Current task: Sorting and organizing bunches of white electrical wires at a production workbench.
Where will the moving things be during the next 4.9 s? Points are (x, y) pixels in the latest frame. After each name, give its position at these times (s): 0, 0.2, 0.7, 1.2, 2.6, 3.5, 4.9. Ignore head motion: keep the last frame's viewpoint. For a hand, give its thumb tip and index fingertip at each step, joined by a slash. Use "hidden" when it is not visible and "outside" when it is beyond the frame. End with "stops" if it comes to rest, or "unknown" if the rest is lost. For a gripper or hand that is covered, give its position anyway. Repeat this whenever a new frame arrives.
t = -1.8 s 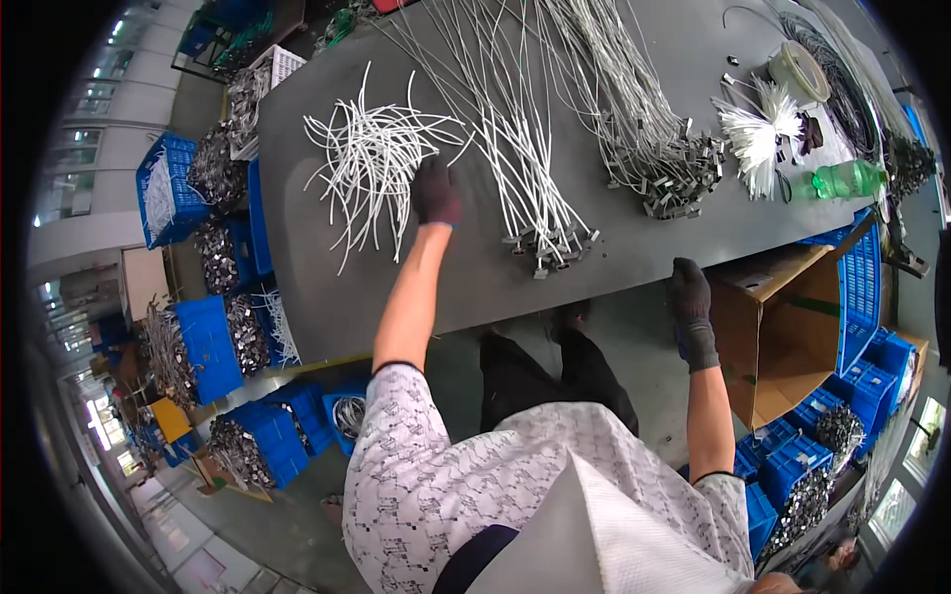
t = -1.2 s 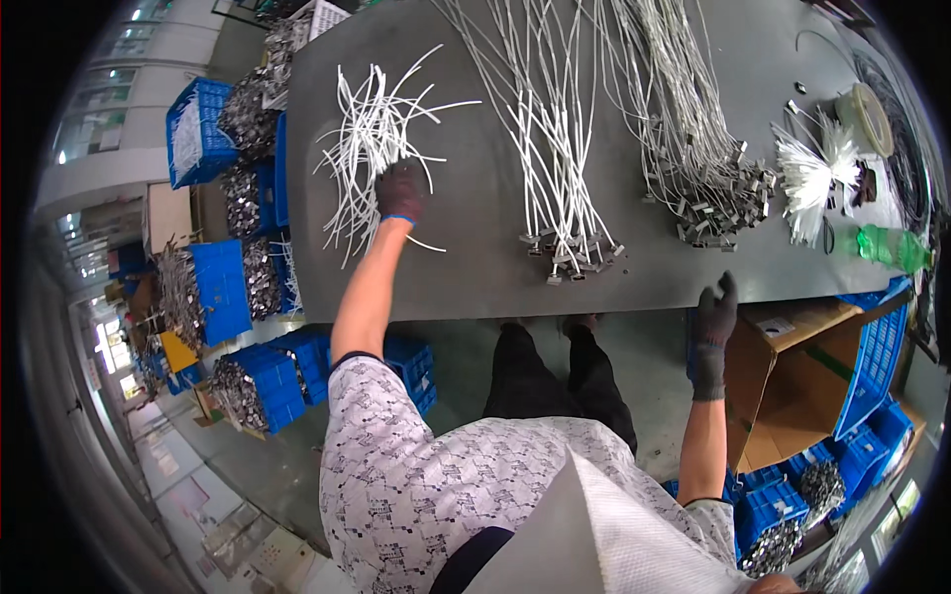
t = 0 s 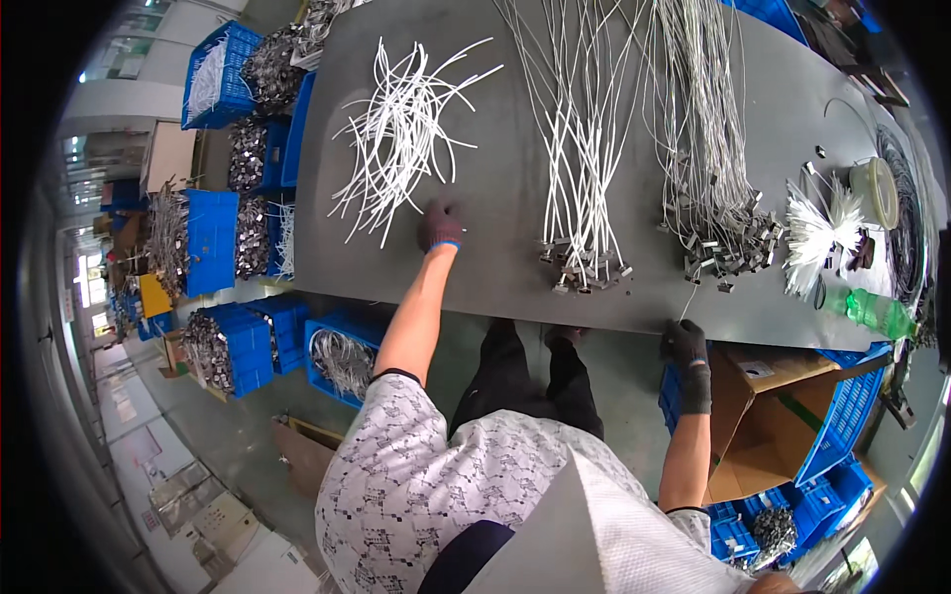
long wire with metal clip: (691, 297) (691, 305) (682, 343) (651, 372) (628, 334) (597, 201) hidden
short white sleeve: hidden hidden (469, 178) (650, 305) (646, 181) (598, 227) hidden
short white sleeve: hidden (449, 147) (444, 161) (476, 202) (476, 202) (476, 202) (650, 288)
left hand: (456, 200)/(446, 202) (467, 177)/(455, 177) (501, 218)/(506, 227) (653, 371)/(649, 374) (638, 262)/(637, 249) (593, 277)/(594, 286) (655, 342)/(654, 341)
right hand: (669, 322)/(671, 327) (647, 372)/(642, 375) (577, 505)/(579, 503) (569, 516)/(572, 514) (561, 513)/(562, 514) (613, 281)/(603, 275) (578, 517)/(580, 515)

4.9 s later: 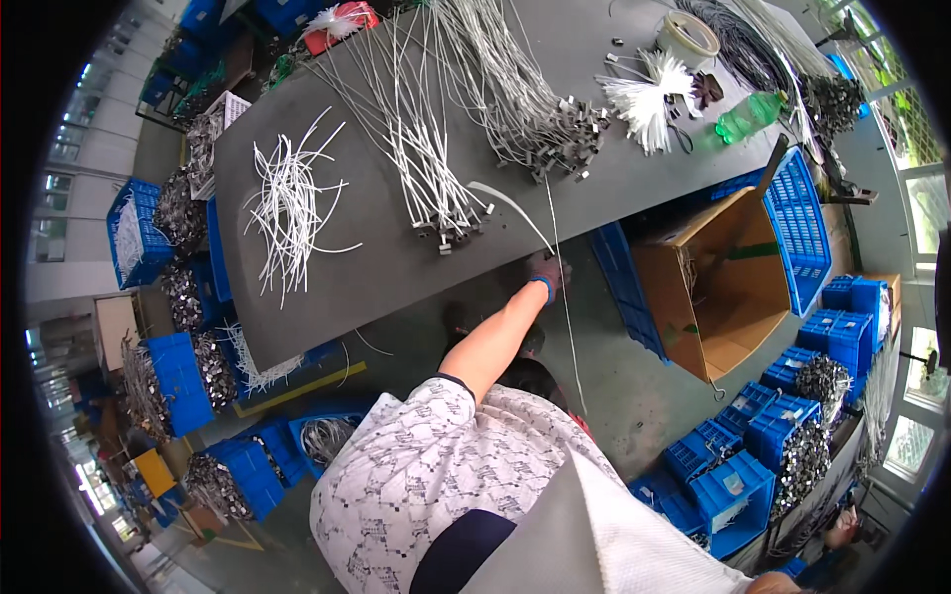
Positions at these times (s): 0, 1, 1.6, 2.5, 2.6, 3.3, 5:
long wire with metal clip: (560, 267) (506, 260) (440, 168) hidden hidden hidden hidden
long wire with metal clip: hidden hidden hidden (567, 208) (595, 227) (565, 268) hidden
short white sleeve: (516, 206) (457, 164) (440, 183) hidden hidden hidden hidden
short white sleeve: (336, 249) (336, 249) (336, 249) (343, 244) (364, 238) (522, 197) hidden
left hand: (559, 255)/(558, 255) (498, 219)/(495, 215) (464, 222)/(471, 225) (388, 244)/(392, 246) (396, 254)/(399, 256) (558, 218)/(558, 221) (439, 277)/(425, 276)
right hand: (604, 460)/(606, 460) (579, 445)/(578, 429) (471, 216)/(467, 223) (567, 260)/(570, 258) (568, 325)/(567, 321) (609, 489)/(609, 490) (537, 182)/(546, 178)

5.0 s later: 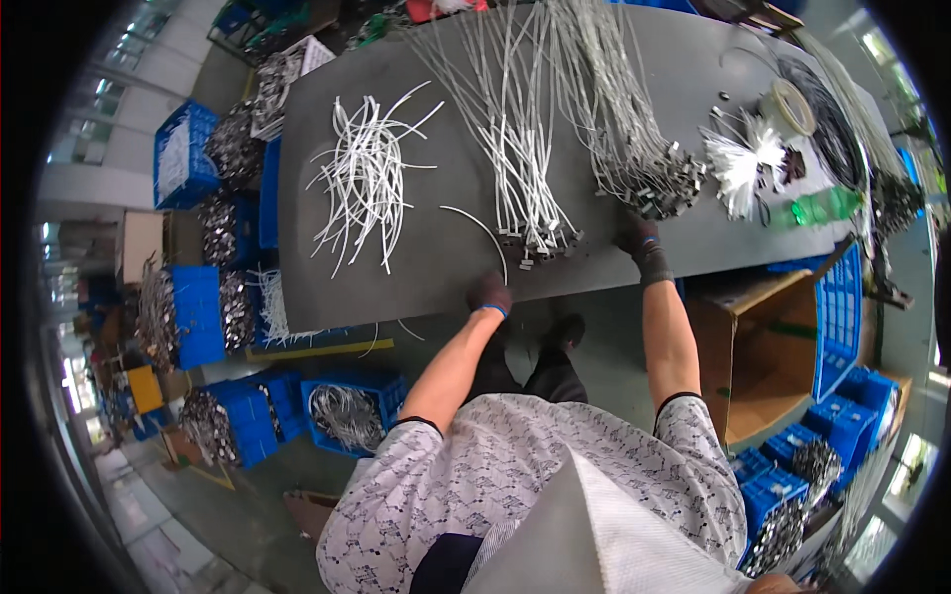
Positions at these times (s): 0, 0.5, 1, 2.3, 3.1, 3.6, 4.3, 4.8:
bundle of white-sleeved wires: (514, 148) (514, 148) (514, 148) (514, 148) (514, 148) (518, 138) (538, 150) (538, 169)
long wire with metal clip: hidden (656, 243) (648, 296) (586, 283) (578, 186) hidden hidden hidden
short white sleeve: (483, 227) (442, 234) (585, 232) (446, 151) (586, 219) hidden hidden hidden
left hand: (507, 285)/(492, 280) (482, 278)/(481, 281) (607, 286)/(608, 283) (521, 189)/(522, 188) (597, 281)/(590, 287) (516, 215)/(506, 215) (573, 230)/(566, 218) (548, 149)/(553, 150)
right hand: (622, 212)/(629, 209) (611, 301)/(620, 283) (608, 490)/(607, 491) (636, 484)/(639, 484) (608, 283)/(601, 276) (584, 221)/(588, 217) (543, 190)/(559, 189) (601, 293)/(609, 288)

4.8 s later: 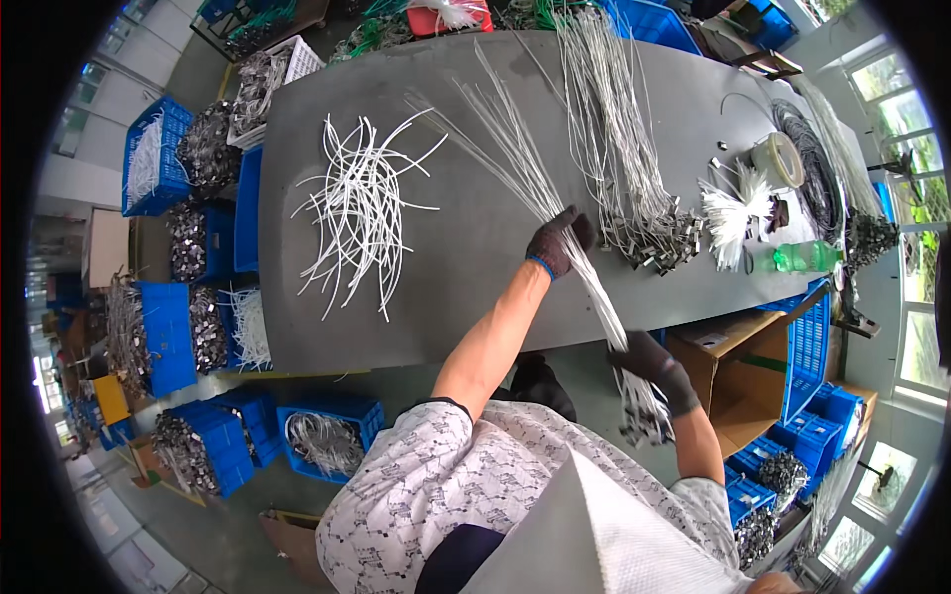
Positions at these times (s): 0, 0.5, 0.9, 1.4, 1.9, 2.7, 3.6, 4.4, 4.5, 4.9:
bundle of white-sleeved wires: (565, 238) (548, 158) (476, 199) (500, 214) (519, 223) (518, 250) (580, 224) (604, 284) (596, 277) (589, 255)
white tie strip: hidden hidden hidden hidden hidden (706, 249) (606, 340) (628, 307) (627, 322) (640, 307)
left hand: (570, 211)/(573, 212) (631, 115)/(666, 71) (483, 159)/(480, 119) (487, 111)/(483, 116) (538, 136)/(525, 108) (518, 162)/(516, 157) (632, 248)/(608, 234) (645, 287)/(608, 309) (650, 288)/(617, 300) (644, 261)/(630, 269)
right hand: (610, 356)/(616, 349) (570, 308)/(583, 284) (673, 277)/(675, 269) (696, 251)/(689, 253) (696, 260)/(686, 257) (691, 264)/(684, 265) (584, 388)/(582, 391) (628, 331)/(634, 316) (618, 352)/(621, 341) (634, 355)/(630, 330)

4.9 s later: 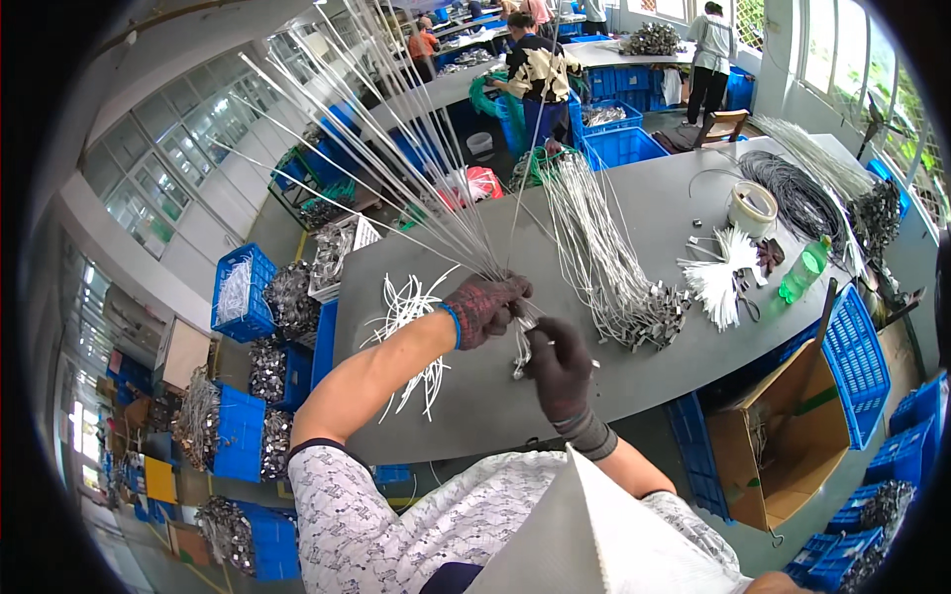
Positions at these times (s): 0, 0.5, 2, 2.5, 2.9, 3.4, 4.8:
bundle of white-sleeved wires: (502, 294) (511, 293) (527, 286) (529, 275) (537, 282) (541, 294) (511, 285)
white tie strip: (532, 310) (540, 307) (527, 290) (528, 276) (538, 282) (537, 297) hidden
left hand: (526, 283)/(525, 293) (517, 296)/(521, 295) (524, 271)/(528, 261) (518, 270)/(517, 262) (515, 250)/(528, 256) (535, 255)/(539, 259) (526, 256)/(532, 263)
right hand: (529, 337)/(530, 327) (569, 313)/(562, 337) (540, 276)/(535, 283) (547, 268)/(539, 276) (567, 266)/(567, 258) (554, 279)/(554, 283) (554, 304)/(557, 296)

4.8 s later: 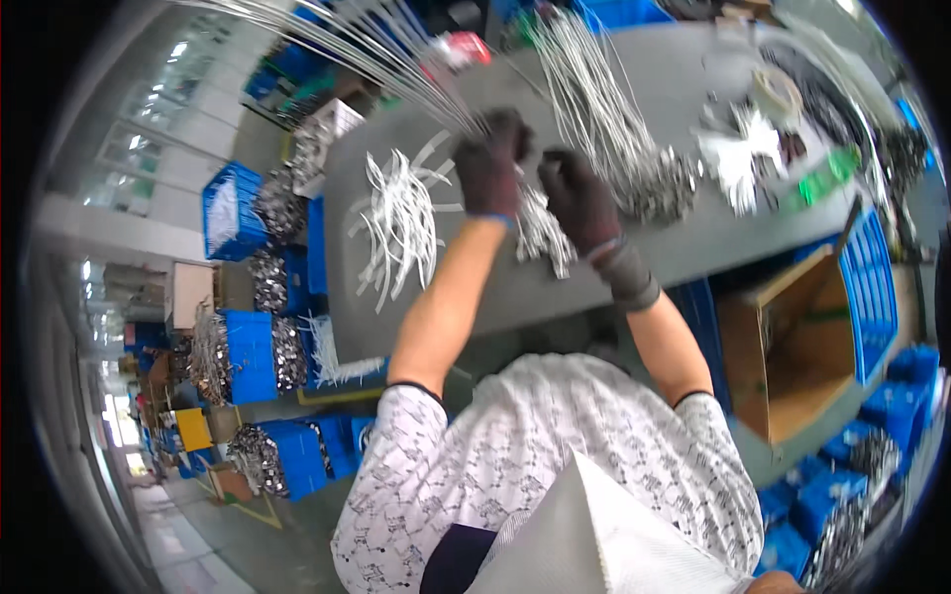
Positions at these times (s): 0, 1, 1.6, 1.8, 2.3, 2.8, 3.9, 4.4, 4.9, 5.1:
bundle of white-sleeved wires: (498, 148) (208, 223) (243, 166) (272, 151) (276, 155) (283, 149) stops
long wire with metal clip: hidden hidden hidden hidden hidden hidden (634, 206) (628, 255) (646, 323) (633, 314)
short white sleeve: hidden hidden hidden hidden hidden hidden (449, 244) (564, 252) (591, 270) (546, 199)
left hand: (516, 115)/(524, 123) (137, 188)/(150, 172) (192, 135)/(208, 133) (237, 121)/(247, 122) (284, 150)/(275, 159) (441, 298)/(435, 303) (467, 284)/(470, 289) (616, 286)/(615, 284) (645, 286)/(648, 290) (615, 223)/(614, 229)
right hand: (554, 171)/(557, 162) (614, 316)/(612, 318) (606, 346)/(605, 348) (592, 366)/(589, 367) (578, 334)/(577, 339) (642, 254)/(651, 250) (647, 241)/(656, 244) (624, 300)/(619, 301) (658, 530)/(662, 535) (673, 536)/(676, 534)

